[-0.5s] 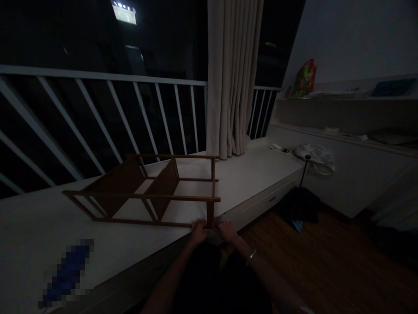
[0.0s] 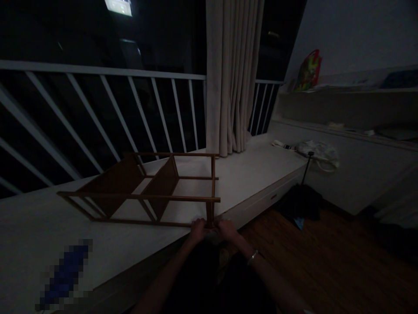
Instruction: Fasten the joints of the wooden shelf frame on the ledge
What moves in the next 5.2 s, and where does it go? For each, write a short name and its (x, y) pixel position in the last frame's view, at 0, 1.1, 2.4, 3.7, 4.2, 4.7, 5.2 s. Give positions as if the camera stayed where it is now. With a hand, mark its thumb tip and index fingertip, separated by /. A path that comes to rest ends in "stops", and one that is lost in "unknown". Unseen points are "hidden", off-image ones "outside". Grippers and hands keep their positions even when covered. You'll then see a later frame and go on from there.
wooden shelf frame: (158, 189) (159, 186) (159, 185) (167, 180) stops
left hand: (210, 229)/(208, 224) (213, 224)/(216, 229) (212, 225)/(212, 225) (216, 217)/(213, 216) (215, 217)/(212, 217) (215, 217)/(214, 219) (213, 218)/(210, 216)
right hand: (214, 229)/(217, 226) (215, 226)/(216, 225) (215, 217)/(216, 211) (216, 212)/(216, 209) stops

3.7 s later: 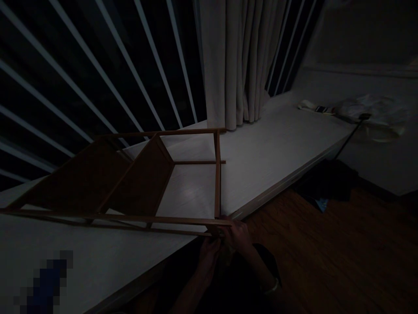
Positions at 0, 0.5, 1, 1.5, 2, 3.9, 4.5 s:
wooden shelf frame: (138, 183) (140, 179) (140, 180) (140, 179) (139, 182) (118, 204) (117, 207)
small metal hex key: hidden hidden hidden hidden hidden (219, 291) (228, 269)
left hand: (223, 240)/(218, 232) (221, 238)/(217, 230) (221, 236)/(220, 235) (217, 237)/(213, 232) (218, 239)/(217, 234) (218, 263)/(219, 251) (219, 268)/(220, 254)
right hand: (222, 228)/(222, 219) (222, 225)/(222, 218) (223, 224)/(221, 219) (224, 225)/(221, 218) (225, 227)/(224, 227) (221, 299)/(223, 284) (232, 271)/(228, 266)

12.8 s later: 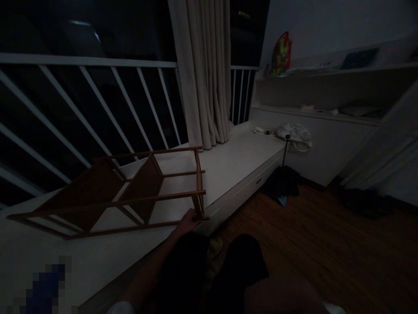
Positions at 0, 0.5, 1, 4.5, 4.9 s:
small metal hex key: hidden hidden (213, 213) (201, 224) (201, 222)

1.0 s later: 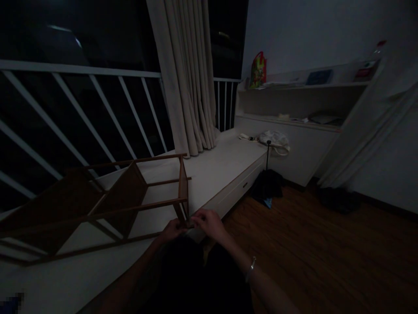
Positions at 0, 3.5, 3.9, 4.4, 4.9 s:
small metal hex key: (191, 220) (183, 233) stops
left hand: (189, 230)/(189, 227) (180, 231)/(182, 226) stops
right hand: (193, 218)/(193, 222) (185, 236)/(183, 237) stops

